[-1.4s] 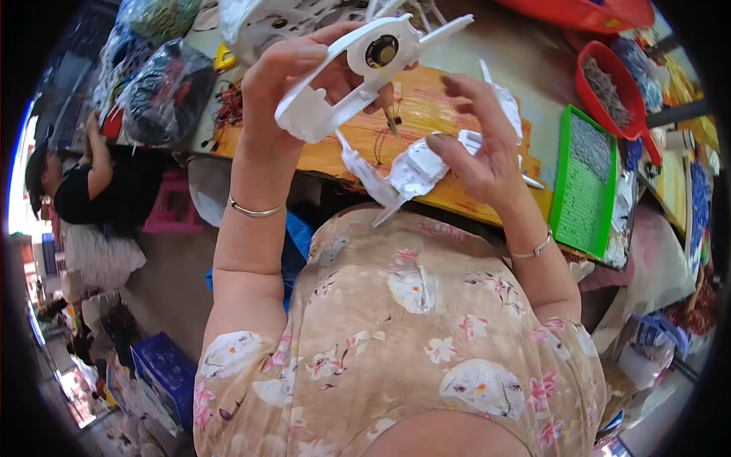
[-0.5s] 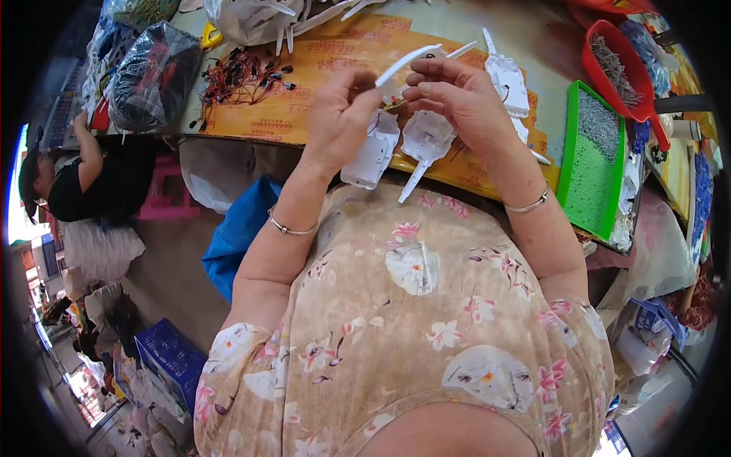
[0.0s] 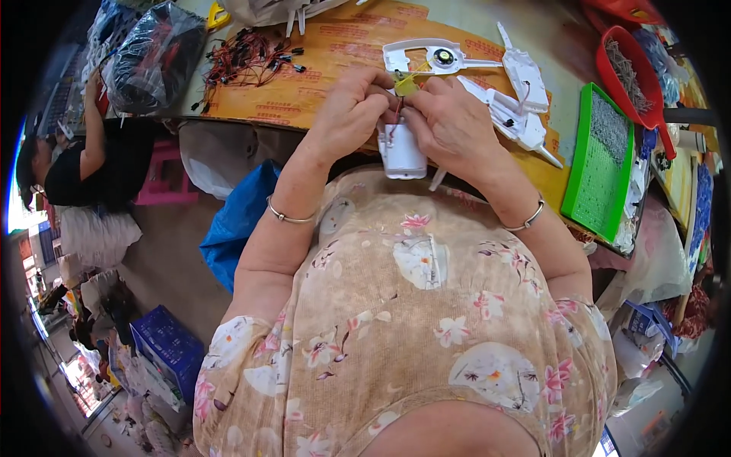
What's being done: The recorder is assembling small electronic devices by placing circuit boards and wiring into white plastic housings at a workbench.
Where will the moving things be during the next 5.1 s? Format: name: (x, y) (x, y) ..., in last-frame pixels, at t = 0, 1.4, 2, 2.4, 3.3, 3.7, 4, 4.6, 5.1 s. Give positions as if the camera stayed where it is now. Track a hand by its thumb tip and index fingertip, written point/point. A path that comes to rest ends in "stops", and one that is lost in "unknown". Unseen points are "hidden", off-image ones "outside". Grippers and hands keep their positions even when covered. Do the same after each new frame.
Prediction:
white front housing with speaker: (432, 56) hidden (400, 134) (258, 114) hidden hidden hidden hidden hidden
small green circuit board: (404, 85) (407, 75) (400, 100) (233, 86) hidden hidden hidden hidden hidden
white back housing with antenna: (402, 149) (420, 122) (435, 129) (446, 106) (431, 103) (446, 104) (410, 74) (447, 96) (371, 108)
white back housing with antenna: (440, 174) (440, 174) (440, 174) (440, 174) (440, 174) (440, 174) (440, 174) (432, 133) (395, 69)
white back housing with antenna: (514, 120) (514, 120) hidden hidden hidden (522, 122) (518, 137) (521, 70) hidden
white back housing with antenna: (524, 78) (524, 78) (524, 78) (524, 78) (524, 78) (524, 78) (524, 78) (539, 61) hidden
left hand: (380, 98)/(395, 91) (419, 87)/(421, 82) (396, 107)/(406, 98) (231, 81)/(242, 74) (220, 117)/(212, 123) (450, 127)/(463, 84) (424, 101)/(429, 76) (454, 117)/(445, 89) (346, 78)/(367, 52)
right hand: (407, 113)/(416, 106) (434, 84)/(434, 78) (427, 101)/(432, 107) (460, 76)/(463, 81) (471, 78)/(468, 69) (527, 146)/(542, 123) (519, 163)/(538, 130) (513, 91)/(518, 73) (421, 102)/(403, 75)

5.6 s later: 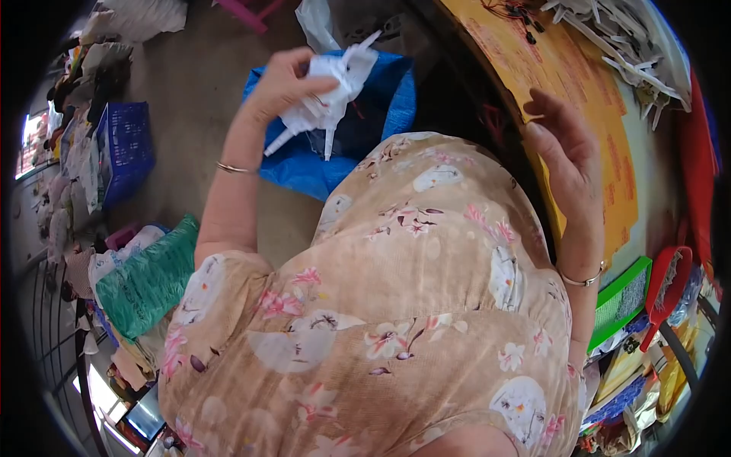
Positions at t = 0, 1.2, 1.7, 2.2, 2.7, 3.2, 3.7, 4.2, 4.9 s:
white front housing with speaker: hidden hidden (616, 118) (627, 178) (641, 192) (646, 238) (641, 223) (595, 142) (626, 189)
small green circuit board: hidden hidden hidden hidden hidden (603, 211) (598, 200) (593, 187) (588, 191)
white back housing with antenna: hidden hidden hidden (644, 214) (639, 212) (634, 211) (659, 239) (653, 231) (653, 231)
white back housing with antenna: hidden hidden (624, 102) (630, 135) (632, 174) stops
left hand: (331, 90)/(327, 73) outside/(623, 2) (587, 147)/(605, 151) (599, 176)/(618, 173) (581, 141)/(588, 136) (595, 143)/(597, 138) (617, 235)/(633, 199) (589, 145)/(589, 127) (604, 159)/(607, 134)
right hand: (531, 128)/(530, 90) (533, 162)/(531, 149) (542, 178)/(545, 164) (610, 234)/(617, 224) (620, 213)/(623, 202) (631, 262)/(636, 244) (617, 241)/(627, 231) (594, 219)/(602, 213) (596, 208)/(599, 198)

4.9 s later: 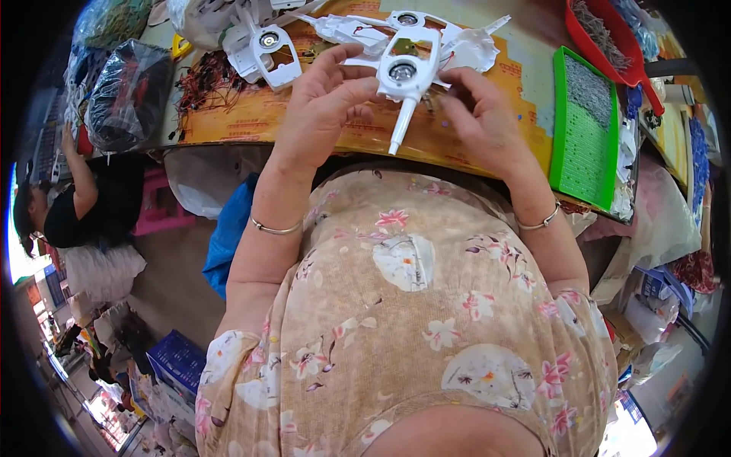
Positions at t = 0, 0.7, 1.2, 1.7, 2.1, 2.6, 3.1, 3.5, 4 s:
white front housing with speaker: (408, 65) (398, 69) (400, 57) (400, 57) (405, 56) (399, 59) (376, 63) (218, 187) (206, 199)
small green circuit board: (423, 97) (430, 100) (434, 91) (420, 87) (403, 87) (411, 96) (358, 103) (194, 189) (193, 185)
white back housing with antenna: (468, 49) (468, 49) (468, 131) (479, 141) (443, 140) (497, 78) (517, 94) (514, 102) (514, 102)
left hand: (368, 78)/(365, 50) (389, 115)/(374, 66) (366, 84)/(356, 55) (418, 90)/(425, 81) (411, 95)/(414, 90) (415, 106)/(408, 98) (361, 110)/(362, 102) (203, 186)/(205, 178) (199, 185)/(200, 182)
right hand: (446, 97)/(440, 86) (447, 78)/(446, 67) (452, 86)/(452, 85) (456, 87)/(446, 89) (433, 104)/(429, 89) (435, 101)/(431, 90) (447, 104)/(454, 104) (429, 96)/(432, 82) (422, 101)/(421, 93)

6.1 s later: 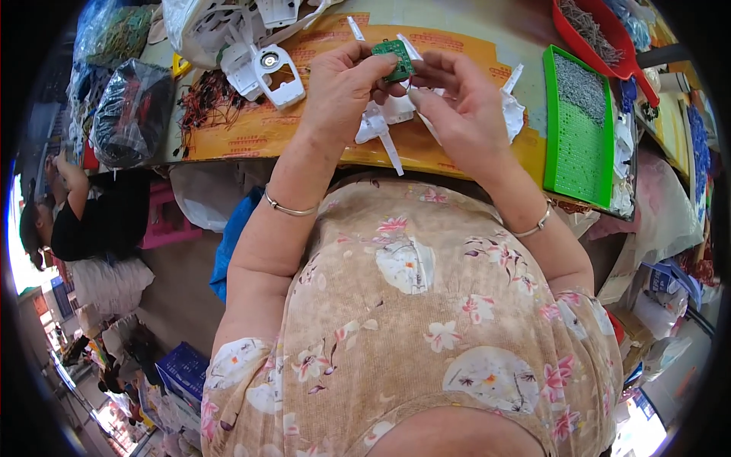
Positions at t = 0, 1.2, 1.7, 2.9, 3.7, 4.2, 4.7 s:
white front housing with speaker: hidden (430, 72) (270, 149) hidden hidden hidden hidden
small green circuit board: (392, 62) (410, 89) (201, 119) hidden hidden hidden hidden
white back housing with antenna: (425, 105) (422, 131) (436, 159) (516, 112) stops
white front housing with speaker: (276, 75) (276, 75) (276, 75) (269, 60) (389, 114) (370, 148) (355, 137)
small green circuit board: (314, 71) (314, 71) (314, 71) (314, 71) (374, 57) (377, 79) (378, 80)
white back housing with antenna: (375, 121) (375, 121) (375, 121) (375, 121) (396, 125) (411, 128) (437, 129)
left hand: (394, 59)/(397, 61) (411, 96)/(409, 91) (190, 132)/(195, 96) (318, 77)/(319, 56) (362, 48)/(382, 37) (373, 60)/(392, 64) (384, 79)/(392, 84)
right hand: (419, 89)/(420, 64) (430, 103)/(426, 109) (439, 121)/(443, 123) (381, 103)/(383, 73) (406, 71)/(407, 38) (396, 84)/(390, 62) (403, 76)/(395, 72)

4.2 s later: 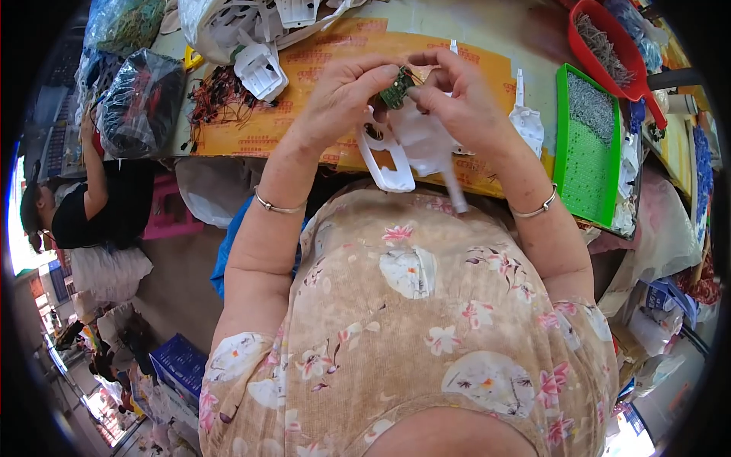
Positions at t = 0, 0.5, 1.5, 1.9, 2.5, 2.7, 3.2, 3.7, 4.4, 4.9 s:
white front housing with speaker: (385, 154) (370, 143) (317, 149) (199, 180) hidden hidden hidden hidden hidden hidden
small green circuit board: (396, 88) (397, 89) (329, 123) (185, 180) hidden hidden hidden hidden hidden hidden
white back housing with antenna: (425, 137) (450, 140) (453, 125) (465, 122) (464, 115) (464, 115) hidden hidden hidden hidden
white back housing with antenna: (260, 71) (260, 71) (260, 71) (260, 71) (263, 59) (278, 79) (377, 80) (345, 71) (342, 76) (364, 72)
white front housing with speaker: hidden hidden hidden hidden hidden hidden (394, 169) (393, 164) (396, 166) (389, 137)
small green circuit board: hidden hidden hidden hidden hidden hidden hidden (386, 112) (384, 111) (368, 116)
left hand: (394, 70)/(412, 74) (403, 88)/(410, 94) (326, 127)/(341, 125) (183, 184)/(185, 178) (285, 71)/(251, 50) (280, 80)/(257, 51) (352, 73)/(389, 40) (339, 63)/(346, 39) (332, 63)/(341, 48) (381, 124)/(377, 99)
right hand: (414, 94)/(409, 72) (421, 87)/(413, 82) (435, 87)/(440, 89) (448, 78)/(455, 82) (463, 86)/(463, 59) (472, 93)/(475, 70) (464, 91)/(467, 72) (421, 107)/(418, 96) (394, 97)/(387, 85) (389, 96)/(381, 81)

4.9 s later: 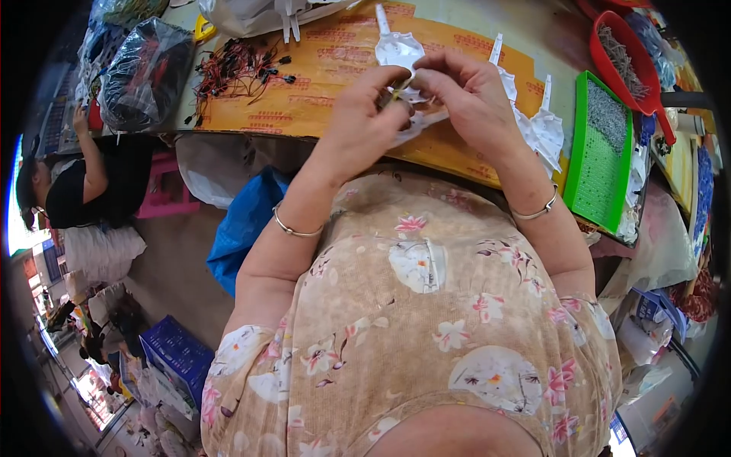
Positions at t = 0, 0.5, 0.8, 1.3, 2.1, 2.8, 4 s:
white back housing with antenna: (504, 89) (504, 89) (504, 89) (504, 89) (504, 89) (504, 89) (390, 145)
white back housing with antenna: (544, 137) (544, 137) (544, 137) (544, 137) (544, 137) (539, 141) (393, 106)
white back housing with antenna: (399, 51) (388, 79) (405, 77) (407, 115) (419, 113) (432, 107) (325, 104)
white front housing with speaker: (417, 120) (375, 127) (382, 138) (345, 156) hidden hidden hidden
small green circuit board: (397, 96) (374, 92) (381, 96) (367, 126) hidden hidden hidden
left hand: (411, 106)/(407, 80) (385, 87)/(393, 86) (393, 98)/(404, 96) (368, 129)/(382, 130) (199, 138)/(193, 136) (424, 138)/(422, 88) (345, 146)/(356, 92)
right hand: (422, 79)/(414, 63) (403, 102)/(392, 83) (407, 102)/(408, 94) (408, 107)/(414, 112) (426, 100)/(429, 102) (532, 149)/(556, 114) (412, 70)/(377, 62)

